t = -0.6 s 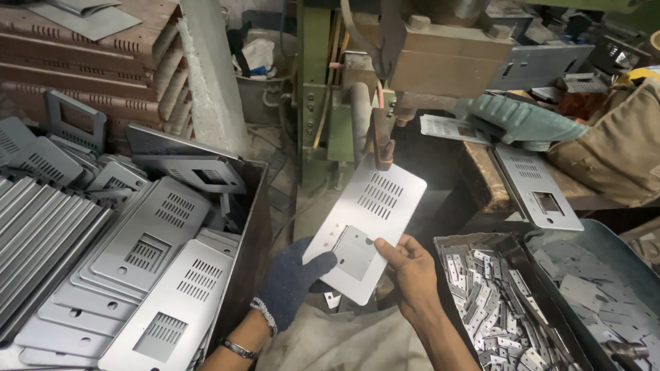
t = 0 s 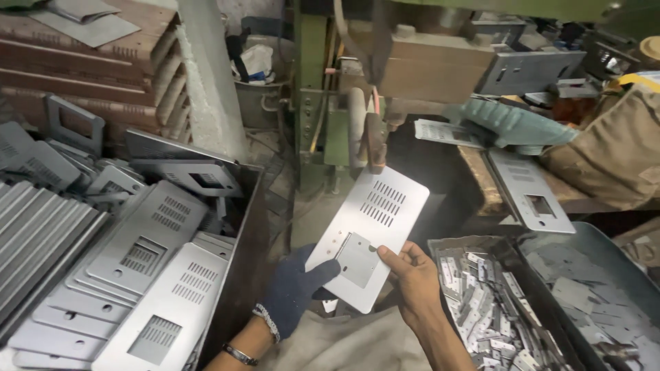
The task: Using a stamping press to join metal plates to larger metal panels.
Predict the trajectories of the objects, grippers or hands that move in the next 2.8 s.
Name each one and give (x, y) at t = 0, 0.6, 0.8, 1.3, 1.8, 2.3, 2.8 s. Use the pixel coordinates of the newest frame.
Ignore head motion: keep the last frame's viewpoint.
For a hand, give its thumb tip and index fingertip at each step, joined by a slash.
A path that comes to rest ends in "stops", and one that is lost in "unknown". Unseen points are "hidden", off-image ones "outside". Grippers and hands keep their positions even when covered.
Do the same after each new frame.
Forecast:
silver vented metal panel with small square plate: (368, 237) (442, 187) (407, 150) (389, 156) (395, 142) (395, 150) (394, 142)
left hand: (337, 266)/(339, 255) (411, 211)/(406, 203) (387, 170)/(386, 169) (372, 159)/(372, 156) (365, 160)/(369, 162) (366, 157)/(369, 153) (365, 155)/(368, 155)
right hand: (383, 251)/(388, 248) (460, 197)/(460, 195) (428, 153)/(429, 153) (406, 143)/(409, 141) (418, 139)/(416, 139) stops

